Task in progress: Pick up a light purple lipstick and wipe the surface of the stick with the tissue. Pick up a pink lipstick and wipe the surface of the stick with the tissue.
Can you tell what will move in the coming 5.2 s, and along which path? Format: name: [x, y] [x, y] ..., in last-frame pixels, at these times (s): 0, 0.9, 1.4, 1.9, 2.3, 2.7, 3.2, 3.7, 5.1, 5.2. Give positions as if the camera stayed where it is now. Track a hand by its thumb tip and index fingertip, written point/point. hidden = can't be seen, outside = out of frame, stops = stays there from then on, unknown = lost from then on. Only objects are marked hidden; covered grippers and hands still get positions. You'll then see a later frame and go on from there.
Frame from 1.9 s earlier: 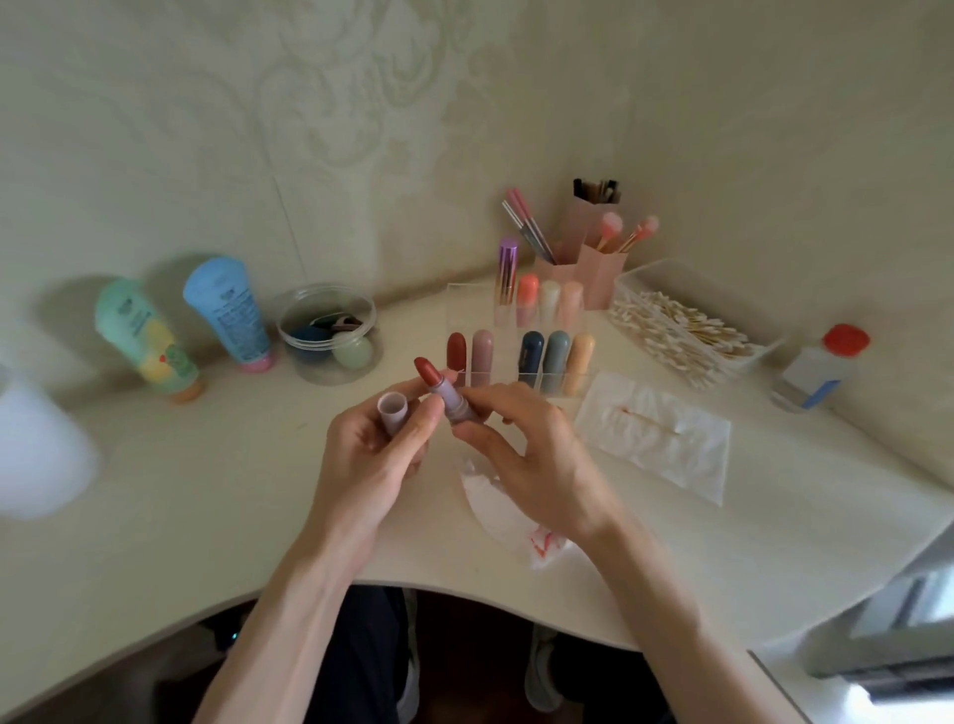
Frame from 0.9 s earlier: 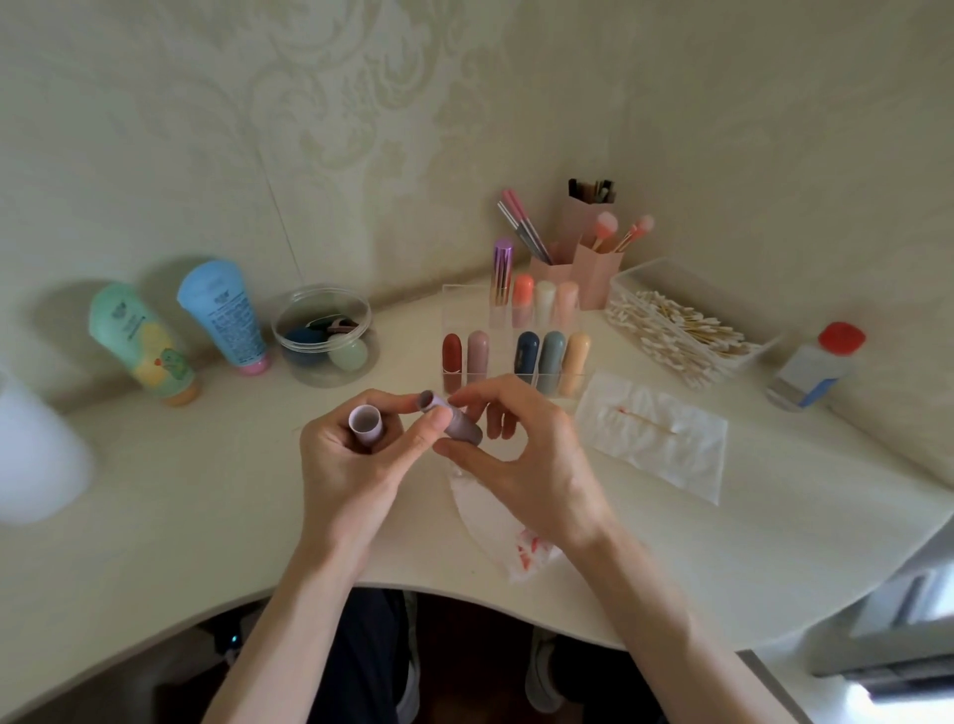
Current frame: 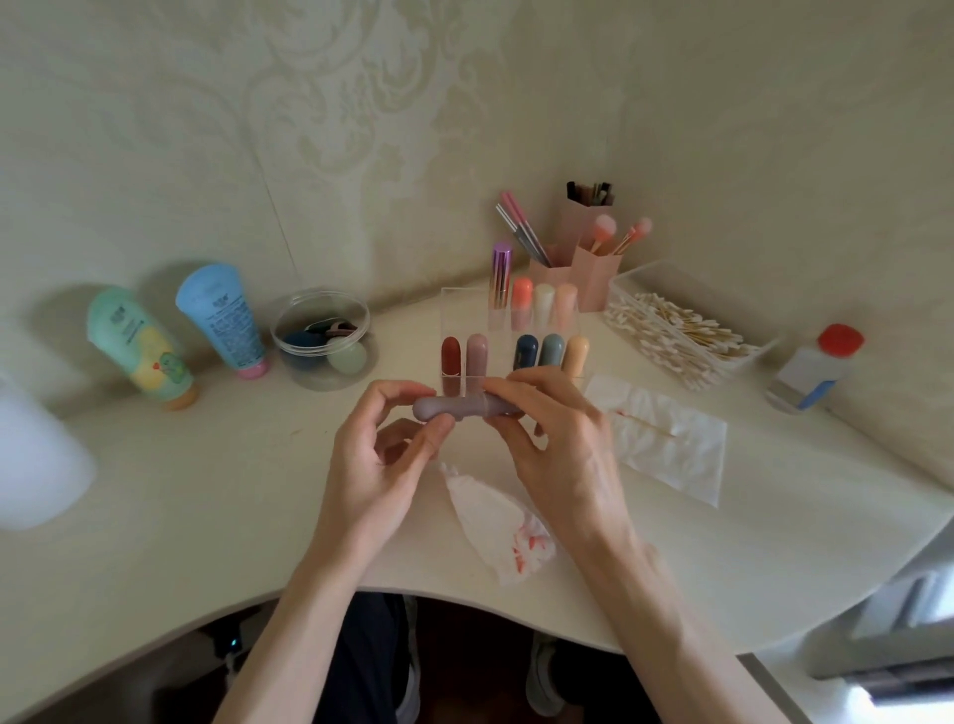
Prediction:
light purple lipstick: [492, 405] [520, 364] [510, 386] stops
light purple lipstick cap: [437, 408] [509, 331] [503, 349] stops
pink lipstick: [475, 382] hidden hidden [504, 374] [528, 389] [515, 387] [486, 406] [477, 405] [443, 383] [450, 383]
pink lipstick cap: [477, 349] [477, 349] [477, 349] [474, 340] [400, 375] [409, 406] stops
lipstick-stained white tissue: [501, 528] [501, 528] [501, 528] [501, 528] [501, 528] [501, 528] [501, 528] [501, 528] [518, 443] [530, 426]
left hand: [451, 419]/[434, 394] [514, 348]/[502, 320] [508, 371]/[494, 330] [487, 353]/[478, 324] [415, 378]/[402, 360] [421, 416]/[410, 369] [462, 402]/[465, 394] [454, 398]/[465, 401] [445, 391]/[457, 415] [451, 394]/[465, 414]
right hand: [497, 411]/[493, 377] [548, 409]/[533, 393] [545, 412]/[530, 397] [497, 401]/[515, 361] [515, 400]/[526, 379] [502, 403]/[511, 384] [474, 430]/[492, 381] [472, 429]/[487, 411] [530, 441]/[513, 444] [535, 424]/[531, 434]

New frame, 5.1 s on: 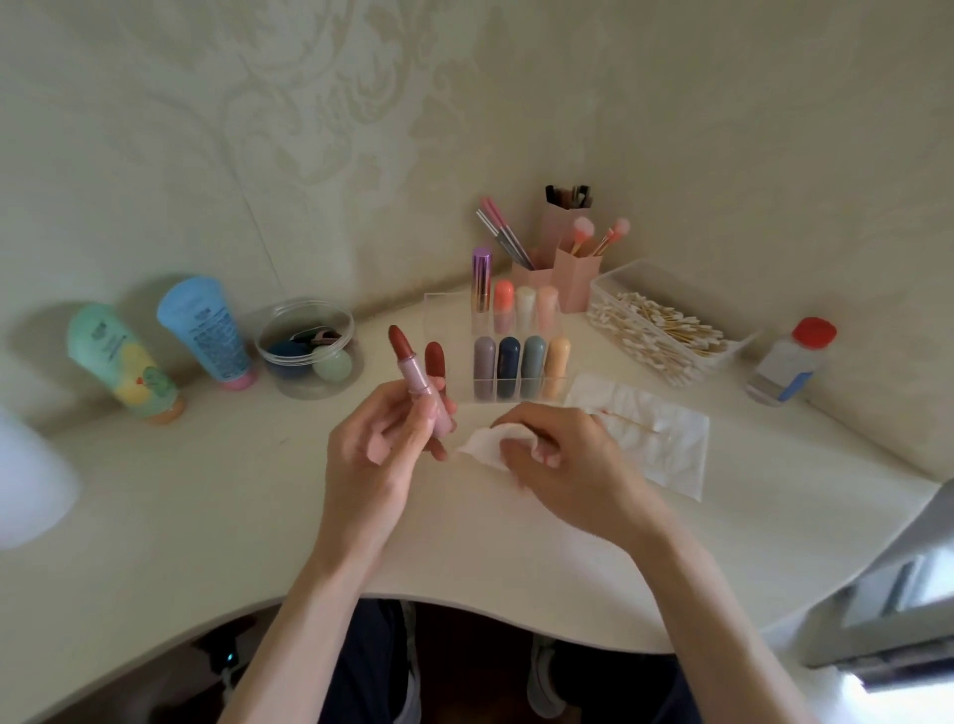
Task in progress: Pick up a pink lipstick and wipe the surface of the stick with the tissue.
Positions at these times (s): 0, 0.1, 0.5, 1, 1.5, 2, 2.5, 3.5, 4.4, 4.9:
pink lipstick: [423, 388] [429, 388] [473, 408] [477, 413] [490, 410] [498, 401] [501, 401] [496, 403] [486, 401] [482, 396]
lipstick-stained white tissue: [499, 445] [511, 427] [520, 408] [502, 445] [486, 453] [481, 440] [485, 438] [527, 422] [496, 443] [516, 429]
left hand: [427, 396]/[440, 419] [433, 399]/[448, 417] [468, 427]/[469, 410] [465, 434]/[461, 429] [466, 431]/[471, 441] [468, 435]/[491, 458] [481, 447]/[485, 430] [470, 440]/[483, 420] [471, 439]/[479, 426] [464, 432]/[470, 421]
right hand: [514, 443]/[497, 446] [519, 425]/[515, 435] [501, 399]/[478, 408] [496, 422]/[477, 406] [490, 433]/[476, 418] [496, 415]/[488, 440] [498, 413]/[491, 429] [507, 409]/[502, 399] [512, 406]/[487, 413] [512, 410]/[496, 406]

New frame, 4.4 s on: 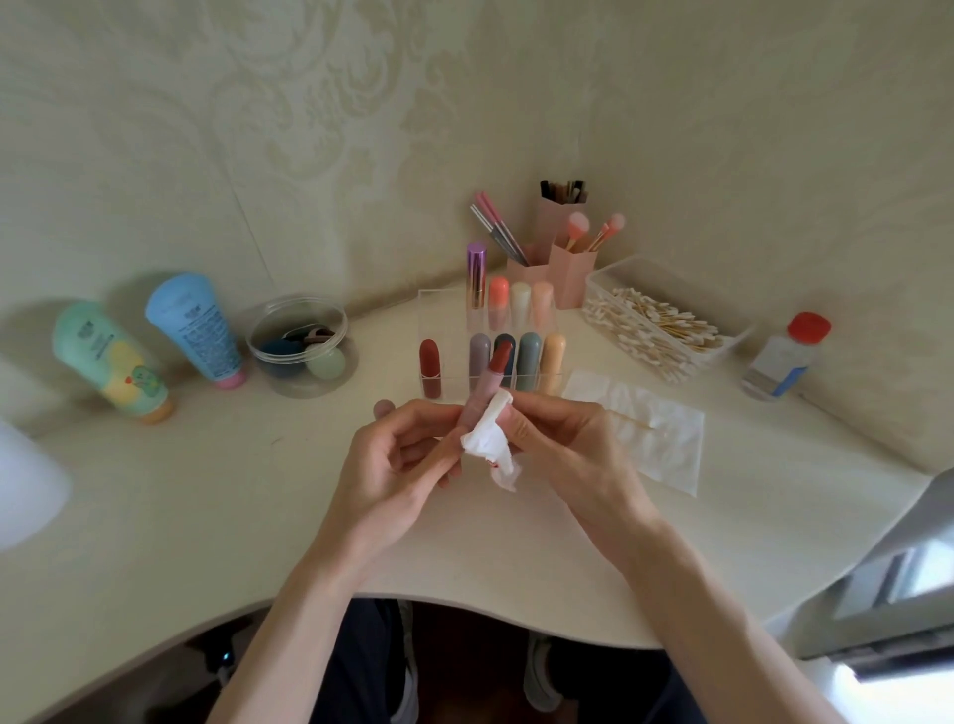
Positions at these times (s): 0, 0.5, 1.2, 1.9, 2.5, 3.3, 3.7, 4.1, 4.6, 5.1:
lipstick-stained white tissue: [492, 440] [511, 426] [492, 417] [503, 454] [500, 446] [490, 437] [494, 436] [498, 450] [491, 449] [492, 456]
left hand: [466, 437]/[474, 423] [460, 430]/[465, 418] [462, 434]/[467, 422] [467, 441]/[498, 430] [487, 454]/[475, 443] [488, 457]/[476, 442] [471, 442]/[487, 426] [482, 446]/[505, 422] [496, 467]/[471, 449] [477, 441]/[500, 424]
right hand: [508, 403]/[483, 411] [507, 408]/[491, 403] [501, 400]/[522, 395] [496, 417]/[484, 453] [478, 425]/[472, 425] [495, 420]/[486, 409] [501, 415]/[491, 408] [493, 419]/[488, 421] [497, 416]/[485, 415] [498, 418]/[493, 409]

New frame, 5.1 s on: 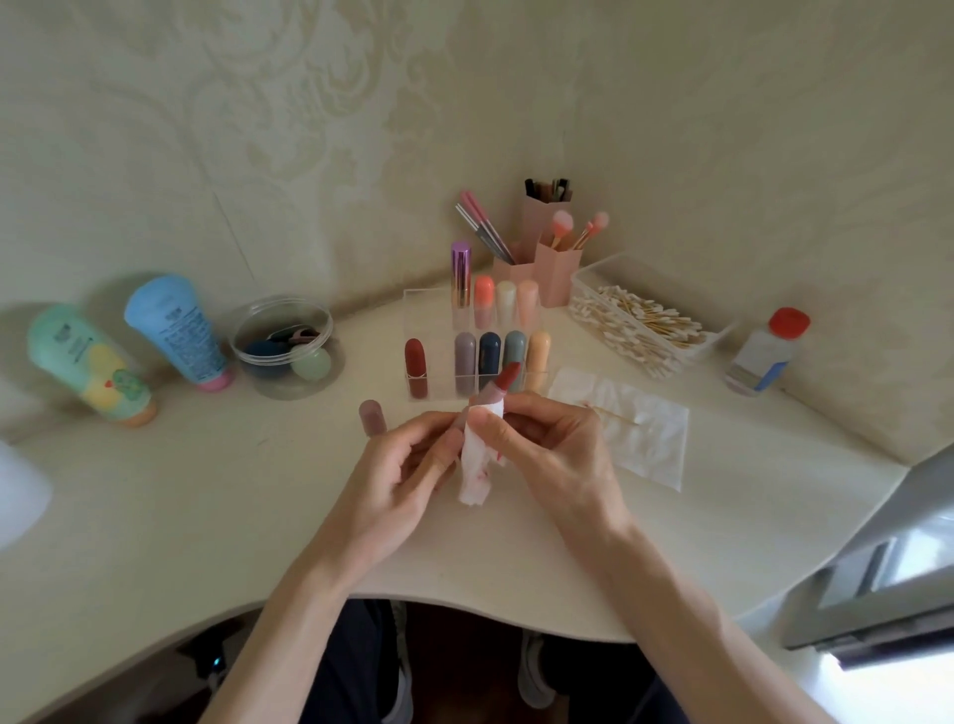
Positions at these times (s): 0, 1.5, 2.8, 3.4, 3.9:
pink lipstick: [484, 402] [474, 410] [453, 404] stops
lipstick-stained white tissue: [477, 454] [470, 459] [522, 428] [517, 436] [516, 437]
left hand: [462, 440]/[485, 423] [448, 433]/[465, 432] [467, 430]/[454, 419] [472, 421]/[449, 432] [474, 417]/[452, 427]
right hand: [482, 417]/[477, 407] [471, 430]/[483, 412] [537, 396]/[522, 393] [533, 400]/[523, 401] [529, 402]/[522, 403]

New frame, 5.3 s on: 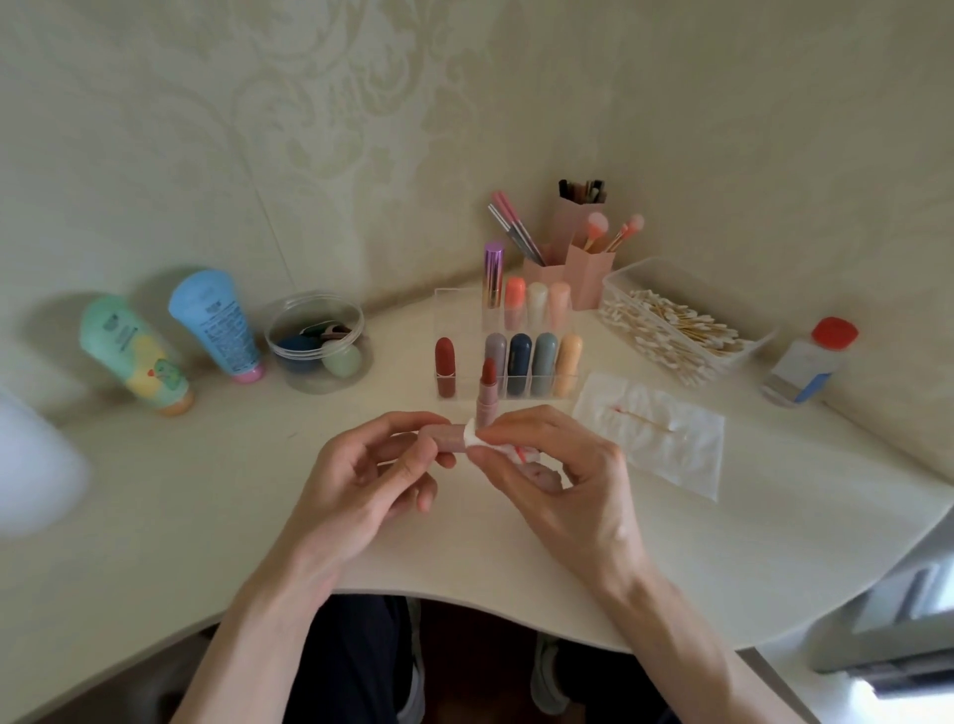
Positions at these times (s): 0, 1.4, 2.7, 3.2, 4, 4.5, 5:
pink lipstick cap: [444, 437] [451, 439] [455, 438] [468, 438] [464, 447] stops
lipstick-stained white tissue: [511, 452] [520, 464] [511, 475] [520, 449] [519, 460] [515, 461] [492, 492]
left hand: [431, 442]/[448, 435] [444, 439]/[464, 428] [453, 450]/[457, 422] [451, 418]/[471, 437] [460, 450]/[468, 447] [457, 438]/[473, 448] [454, 447]/[470, 452]
right hand: [480, 458]/[485, 435] [477, 462]/[473, 436] [490, 450]/[468, 438] [491, 444]/[474, 440] [489, 453]/[477, 454] [486, 451]/[466, 449] [480, 474]/[472, 456]

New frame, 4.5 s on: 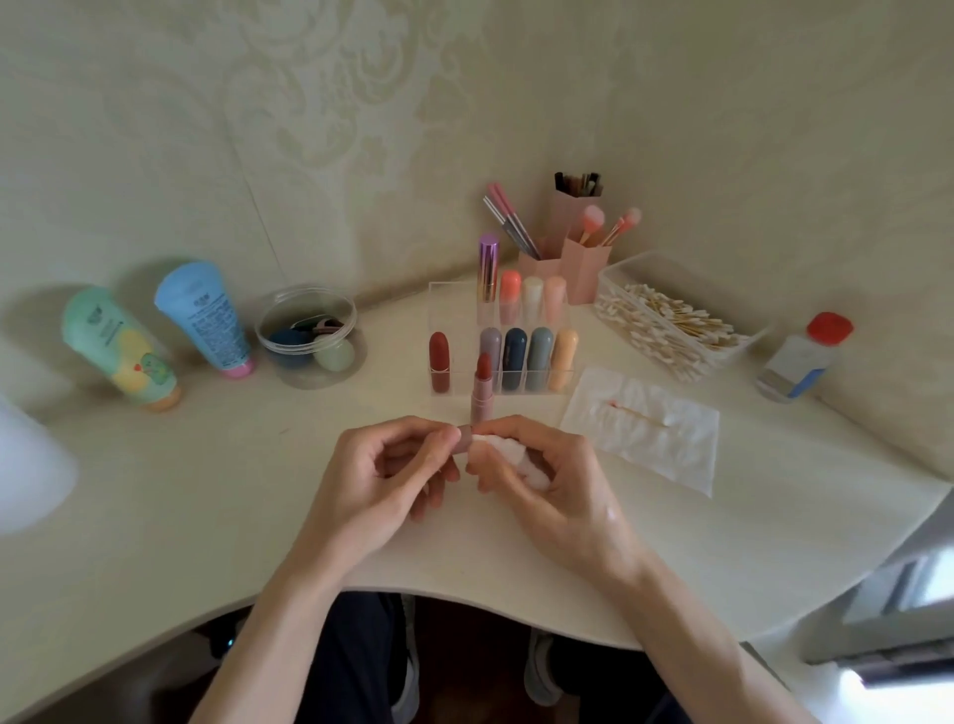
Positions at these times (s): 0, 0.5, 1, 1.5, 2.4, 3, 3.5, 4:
lipstick-stained white tissue: [510, 457] [487, 488] [501, 481] [495, 480] [504, 471] stops
left hand: [452, 433]/[467, 444] [448, 443]/[464, 448] [467, 455]/[461, 414] [458, 442]/[457, 423] [452, 437]/[466, 427] [460, 443]/[463, 424] [453, 426]/[464, 417] [438, 416]/[468, 436]
right hand: [480, 447]/[460, 445] [475, 470]/[466, 452] [482, 446]/[469, 441] [476, 450]/[465, 443] [485, 443]/[475, 432] stops

